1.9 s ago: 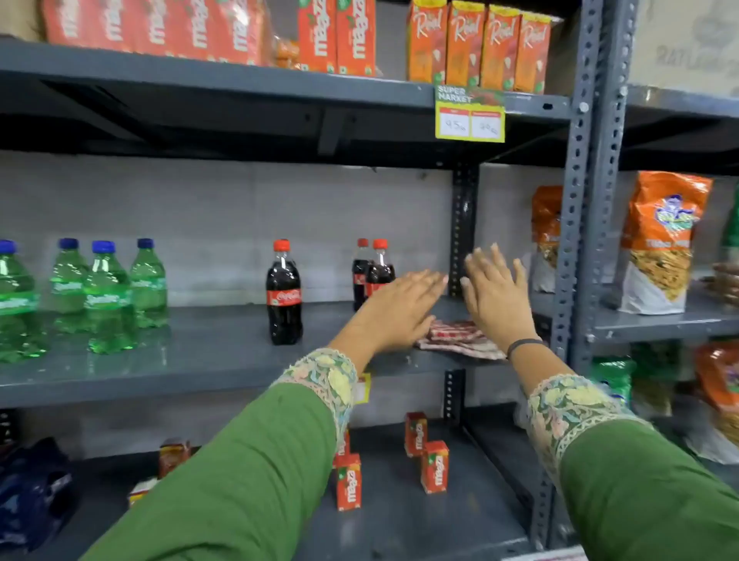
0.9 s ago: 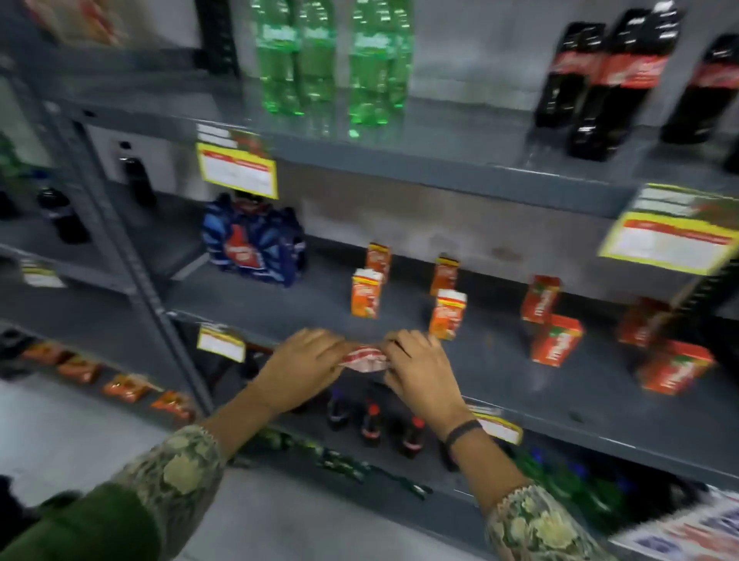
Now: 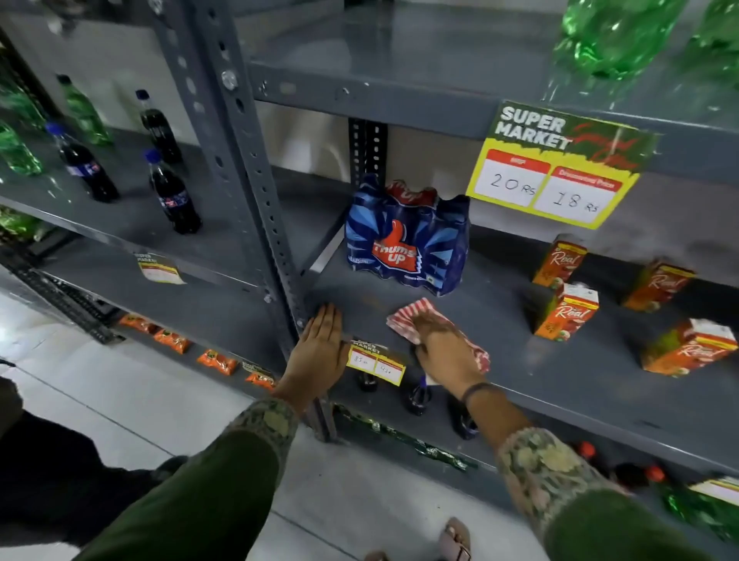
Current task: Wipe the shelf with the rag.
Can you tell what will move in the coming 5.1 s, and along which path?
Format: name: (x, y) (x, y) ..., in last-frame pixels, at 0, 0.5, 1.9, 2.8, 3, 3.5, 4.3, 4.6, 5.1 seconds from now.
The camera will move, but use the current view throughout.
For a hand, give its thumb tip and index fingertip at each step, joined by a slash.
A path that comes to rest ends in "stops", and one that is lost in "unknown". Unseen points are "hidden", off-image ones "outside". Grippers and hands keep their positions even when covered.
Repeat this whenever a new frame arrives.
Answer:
red and white checkered rag: (430, 330) (369, 279) (591, 418) (688, 471) outside outside outside outside outside
left hand: (348, 344)/(332, 322) (347, 331)/(336, 302) (482, 348)/(467, 313) (506, 356)/(486, 323) (507, 357)/(487, 324) (507, 359)/(486, 328) outside outside outside
right hand: (420, 344)/(417, 312) (383, 289)/(374, 274) (573, 428)/(554, 401) (651, 487)/(624, 466) outside outside/(738, 426) outside outside outside

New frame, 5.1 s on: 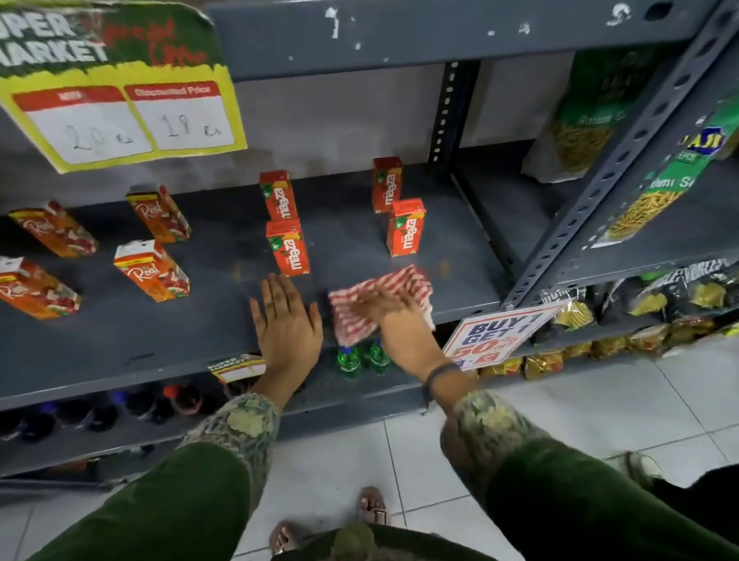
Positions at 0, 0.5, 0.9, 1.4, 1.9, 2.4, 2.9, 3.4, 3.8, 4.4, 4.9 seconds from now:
red and white checkered rag: (379, 301) (434, 318) (444, 188) (444, 278) (444, 284) (353, 301) (341, 265) (363, 258) (293, 329) (214, 312) (237, 295)
left hand: (311, 307)/(280, 285) (311, 316)/(281, 295) (314, 313)/(283, 289) (314, 314)/(285, 295) (274, 320)/(242, 300) (268, 323)/(242, 306) (266, 324)/(243, 306) (266, 326)/(243, 306) (227, 337)/(210, 317) (110, 354)/(88, 329) (110, 355)/(92, 328)
right hand: (388, 325)/(355, 297) (437, 341)/(418, 318) (463, 203)/(460, 188) (440, 299)/(434, 260) (440, 306)/(438, 270) (362, 314)/(358, 292) (348, 276)/(345, 258) (357, 263)/(357, 234) (288, 343)/(269, 302) (223, 308)/(207, 281) (226, 301)/(215, 263)

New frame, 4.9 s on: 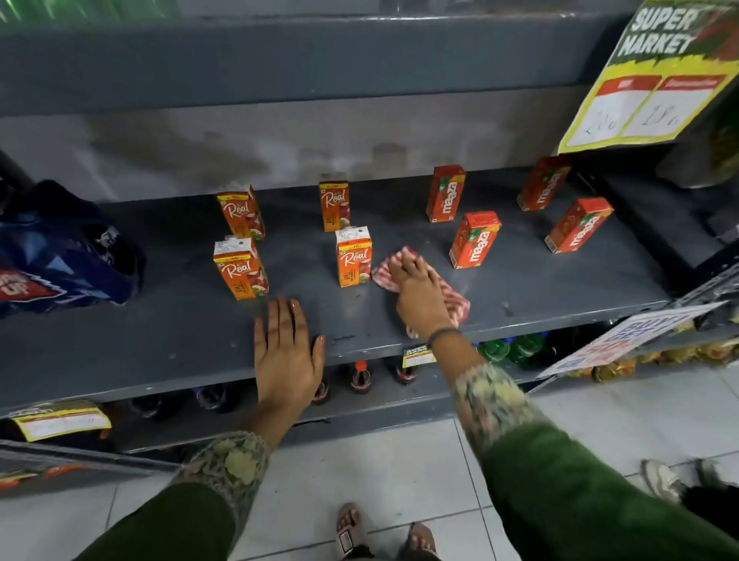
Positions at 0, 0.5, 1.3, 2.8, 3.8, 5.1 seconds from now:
red and white checkered rag: (418, 285) (438, 310) (323, 353) (301, 345) (185, 282) (74, 410)
left hand: (318, 336)/(289, 310) (315, 341)/(289, 313) (183, 343)/(156, 317) (56, 363)/(48, 338) (52, 361)/(34, 329) (20, 356)/(27, 337)
right hand: (409, 290)/(394, 252) (423, 315)/(421, 277) (312, 369)/(301, 320) (292, 364)/(301, 313) (166, 293)/(168, 255) (82, 419)/(33, 396)

